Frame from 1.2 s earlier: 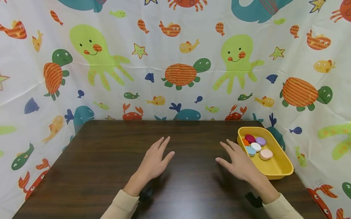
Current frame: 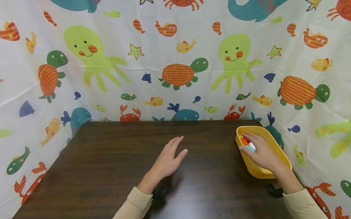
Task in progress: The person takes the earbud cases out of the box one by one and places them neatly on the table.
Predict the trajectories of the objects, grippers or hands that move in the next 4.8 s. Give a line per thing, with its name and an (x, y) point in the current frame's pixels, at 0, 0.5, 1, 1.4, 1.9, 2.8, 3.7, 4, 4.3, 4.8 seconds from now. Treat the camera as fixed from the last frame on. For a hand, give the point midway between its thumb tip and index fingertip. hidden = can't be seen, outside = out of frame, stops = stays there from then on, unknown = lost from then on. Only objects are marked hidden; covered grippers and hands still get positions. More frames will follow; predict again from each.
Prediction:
left hand: (174, 143) (181, 141) (189, 142) (193, 142) (197, 142) (204, 143) (212, 141) (215, 141) (218, 141) (225, 142)
right hand: (229, 140) (239, 138) (247, 139) (254, 139) (260, 141) (262, 144) (258, 143) stops

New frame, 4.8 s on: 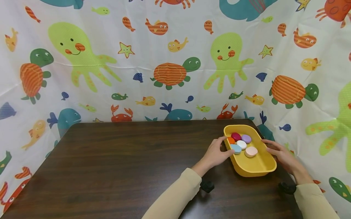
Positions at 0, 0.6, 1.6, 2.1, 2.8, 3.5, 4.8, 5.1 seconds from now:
yellow plastic box: (250, 151) (250, 150) (249, 151) (244, 150) (240, 150) (234, 150) (222, 150) (219, 150)
pale pink earbud case: (251, 152) (251, 152) (251, 151) (246, 151) (242, 151) (236, 151) (225, 151) (222, 151)
left hand: (218, 142) (222, 145) (221, 146) (217, 146) (212, 145) (206, 145) (195, 146) (192, 146)
right hand: (250, 142) (250, 142) (249, 142) (245, 142) (240, 143) (235, 144) (225, 145) (222, 145)

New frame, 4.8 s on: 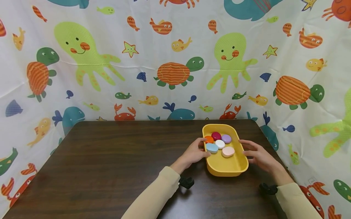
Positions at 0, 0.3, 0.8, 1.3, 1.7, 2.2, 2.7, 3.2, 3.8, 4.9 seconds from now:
yellow plastic box: (225, 150) (222, 150) (216, 150) (211, 151) (208, 151) (203, 151) (199, 152) (194, 152) (187, 153) (174, 152)
pale pink earbud case: (228, 151) (225, 152) (219, 152) (215, 152) (212, 152) (208, 153) (203, 153) (199, 153) (193, 154) (182, 153)
left hand: (197, 145) (194, 146) (188, 146) (184, 146) (180, 147) (176, 147) (171, 147) (166, 148) (160, 148) (147, 148)
right hand: (228, 145) (224, 145) (219, 145) (215, 145) (212, 145) (207, 145) unknown

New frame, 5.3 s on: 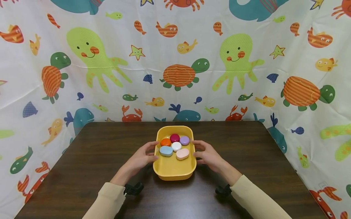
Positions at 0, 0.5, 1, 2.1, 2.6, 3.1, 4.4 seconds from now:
yellow plastic box: (175, 153) (169, 153) (163, 152) (151, 151) (146, 150) (144, 149) (142, 148)
pale pink earbud case: (183, 154) (177, 154) (172, 152) (160, 152) (156, 152) (154, 150) (152, 150)
left hand: (148, 148) (142, 148) (137, 147) (125, 147) unknown
right hand: (181, 146) (175, 146) (169, 145) (158, 145) (154, 144) (152, 143) (150, 142)

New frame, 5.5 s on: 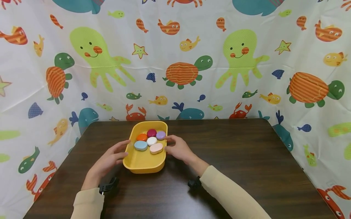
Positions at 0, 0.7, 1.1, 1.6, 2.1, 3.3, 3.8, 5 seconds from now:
right hand: (154, 142) (154, 141) (150, 140) (143, 140) (138, 142) (137, 151) (136, 153) (133, 153)

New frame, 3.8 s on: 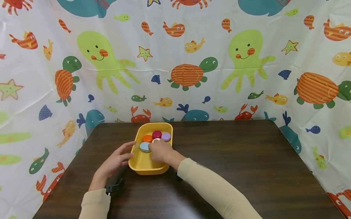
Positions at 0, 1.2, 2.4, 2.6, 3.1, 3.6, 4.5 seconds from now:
pale pink earbud case: hidden hidden (154, 145) (156, 141) (164, 134) (172, 129) (179, 128)
right hand: (141, 154) (138, 155) (142, 146) (145, 142) (152, 134) (160, 128) (167, 127)

